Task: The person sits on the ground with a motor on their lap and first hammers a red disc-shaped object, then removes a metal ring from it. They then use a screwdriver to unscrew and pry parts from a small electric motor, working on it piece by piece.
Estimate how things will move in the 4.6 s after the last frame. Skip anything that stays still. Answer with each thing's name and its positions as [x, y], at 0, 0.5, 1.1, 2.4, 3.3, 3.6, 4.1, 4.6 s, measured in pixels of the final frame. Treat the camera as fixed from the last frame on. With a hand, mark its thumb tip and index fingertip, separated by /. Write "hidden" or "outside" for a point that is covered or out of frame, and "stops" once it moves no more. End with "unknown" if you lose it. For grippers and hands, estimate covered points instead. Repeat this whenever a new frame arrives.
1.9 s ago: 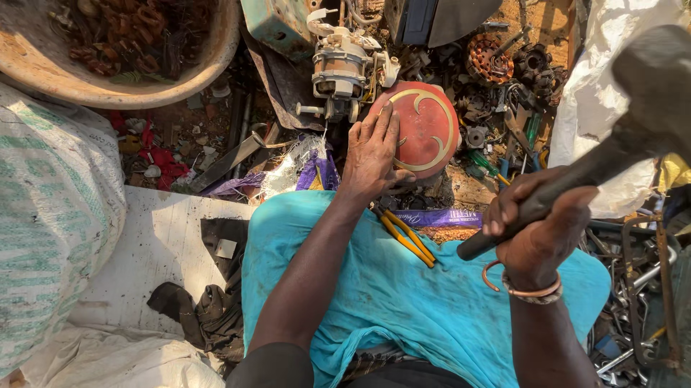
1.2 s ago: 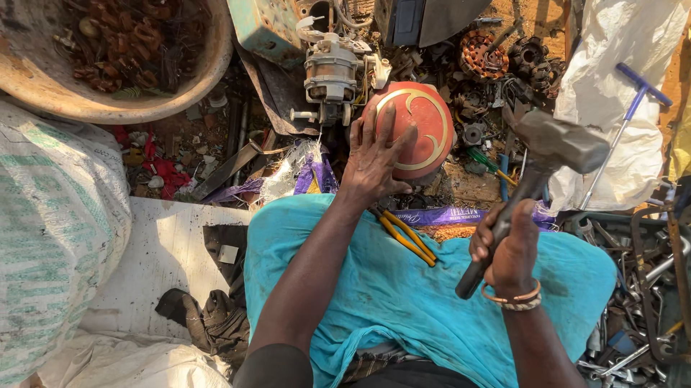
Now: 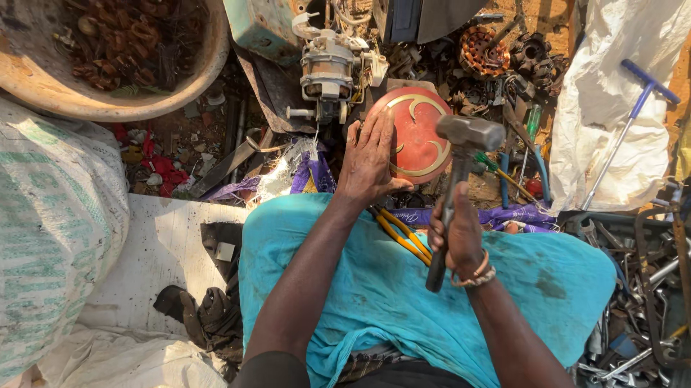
metal-handled hammer: [459, 172] [456, 229] [454, 228] [441, 228] stops
red disc-shaped cover: [410, 135] [411, 138] [383, 111] [417, 138] [499, 150] [583, 121] [584, 138] [622, 218]
gold decorative ring: [412, 135] [411, 138] hidden hidden [502, 152] [593, 132] [594, 146] hidden
left hand: [411, 196]/[388, 116] [403, 190]/[415, 137] [344, 111]/[351, 100] [366, 126]/[374, 138] [347, 110]/[330, 83] [342, 110]/[326, 88] [330, 108]/[305, 77] [335, 109]/[312, 78]
right hand: [464, 183]/[438, 211] [467, 212]/[446, 233] [465, 215]/[445, 236] [497, 212]/[450, 208] [525, 176]/[521, 147] [608, 193]/[597, 157] [630, 204]/[625, 167] [653, 222]/[650, 175]

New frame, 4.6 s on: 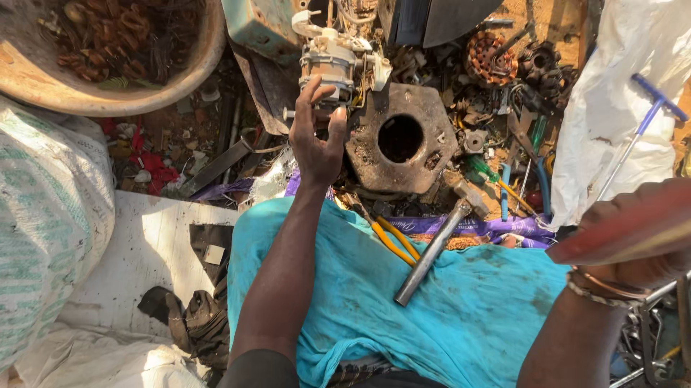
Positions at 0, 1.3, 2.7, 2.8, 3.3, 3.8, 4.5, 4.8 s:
metal-handled hammer: [444, 233] [444, 233] [629, 204] [642, 236] [632, 231] [622, 217] [460, 179] [619, 206]
red disc-shaped cover: [632, 232] [409, 138] stops
left hand: [339, 112]/[316, 78] [386, 135]/[365, 97] [401, 193]/[376, 115] [401, 195]/[376, 118] [400, 196]/[376, 119] [404, 191]/[377, 116] [404, 191]/[374, 115] [404, 196]/[376, 119]
right hand: [664, 238]/[663, 190] [466, 157]/[492, 139] [546, 238]/[525, 224] [541, 231]/[519, 217] [539, 225]/[521, 213] [538, 233]/[510, 214] [441, 193]/[437, 216] [541, 209]/[508, 199]

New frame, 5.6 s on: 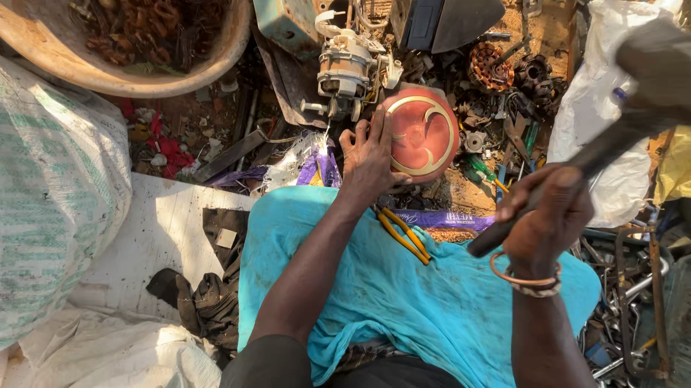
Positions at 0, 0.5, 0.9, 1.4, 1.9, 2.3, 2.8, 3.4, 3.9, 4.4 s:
metal-handled hammer: [610, 142] [632, 151] [524, 149] [514, 166] [463, 217] [449, 220] [449, 220] [449, 220] [465, 218] [642, 222]
gold decorative ring: [417, 135] [418, 134] [418, 136] [420, 134] [418, 125] [391, 150] [427, 235] hidden hidden hidden
left hand: [410, 185]/[386, 113] [410, 185]/[387, 115] [413, 185]/[388, 113] [412, 187]/[394, 119] [414, 162]/[409, 146] [354, 123]/[367, 126] [389, 129]/[390, 132] [398, 141]/[389, 122] [414, 183]/[383, 114] [410, 187]/[384, 118]
right hand: [569, 186]/[530, 198] [597, 196]/[547, 194] [513, 192]/[490, 209] [494, 190]/[479, 206] [456, 213]/[445, 228] [459, 210]/[462, 211] [461, 229]/[454, 242] [484, 186]/[475, 181] [453, 213]/[455, 218] [602, 221]/[580, 187]

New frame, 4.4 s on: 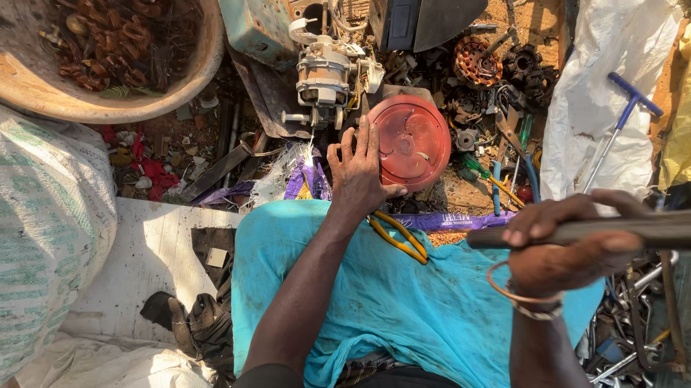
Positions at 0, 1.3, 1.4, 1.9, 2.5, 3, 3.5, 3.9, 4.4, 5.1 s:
metal-handled hammer: [637, 232] [425, 182] [450, 173] [420, 180] [458, 229] [456, 217] [453, 216] [452, 219] [443, 228] [438, 228]
red disc-shaped cover: [405, 142] [406, 137] [404, 138] [405, 135] [411, 133] [370, 177] hidden hidden hidden hidden
left hand: [403, 194]/[371, 126] [405, 183]/[365, 119] [406, 188]/[363, 120] [406, 185]/[364, 120] [416, 188]/[404, 144] [336, 138]/[346, 139] outside [326, 117]/[341, 108] [382, 141]/[384, 131] [393, 144]/[383, 126]
right hand: [596, 230]/[573, 192] [420, 193]/[421, 215] [442, 202]/[437, 220] [418, 193]/[414, 213] [458, 219]/[447, 233] [458, 203]/[443, 221] [458, 196]/[442, 215] [456, 203]/[441, 219] [436, 221]/[429, 234] [429, 222]/[423, 236]

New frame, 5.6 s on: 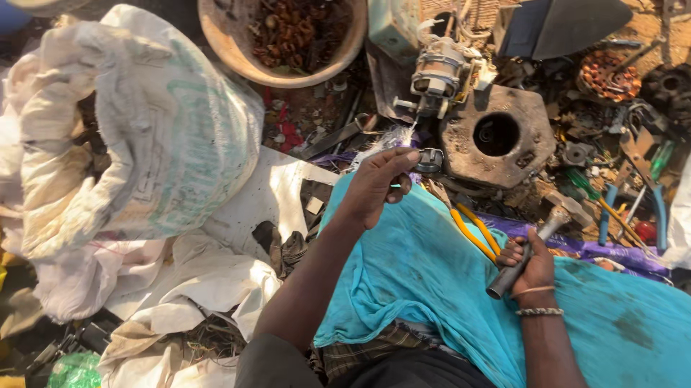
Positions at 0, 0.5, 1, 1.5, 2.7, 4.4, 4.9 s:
metal-handled hammer: [543, 234] [544, 234] [534, 240] [527, 243] [506, 242] stops
small metal bearing: hidden hidden [491, 135] [491, 135] [199, 141] [28, 228] hidden
left hand: [411, 156]/[420, 155] [398, 109]/[404, 97] [407, 109]/[408, 106] [400, 109]/[403, 107] [420, 85]/[422, 85] [32, 214]/[19, 210] [138, 120]/[127, 111]
right hand: [533, 221]/[521, 236] [537, 219]/[525, 233] [519, 229]/[511, 237] [490, 252]/[515, 244] [325, 208]/[334, 125] [525, 284]/[525, 292] [452, 309]/[456, 290]

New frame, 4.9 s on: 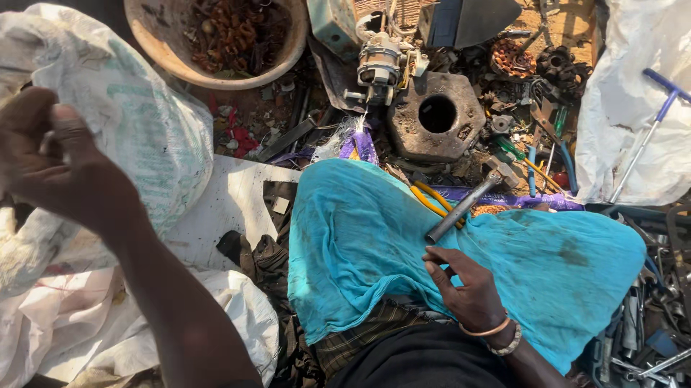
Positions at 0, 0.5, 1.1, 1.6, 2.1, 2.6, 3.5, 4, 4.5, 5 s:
small electric motor: [381, 64] [381, 64] [381, 64] [381, 70] [385, 72] [402, 81] [403, 84] [403, 79] [463, 91] [444, 116]
left hand: [83, 126]/[69, 117] [348, 93]/[345, 85] [338, 89]/[335, 87] [339, 88]/[336, 85] [360, 86]/[350, 85] [381, 112]/[376, 101] [411, 108]/[407, 99] [392, 96]/[374, 71] [345, 80]/[343, 74] [363, 90]/[362, 88]
right hand: [430, 268]/[429, 251] [427, 257]/[431, 246] [368, 102]/[394, 42] [361, 96]/[382, 27] [373, 96]/[396, 38] [387, 108]/[424, 52] [406, 127]/[409, 72] [402, 97]/[399, 58] [448, 85]/[469, 45] [541, 154]/[550, 152]

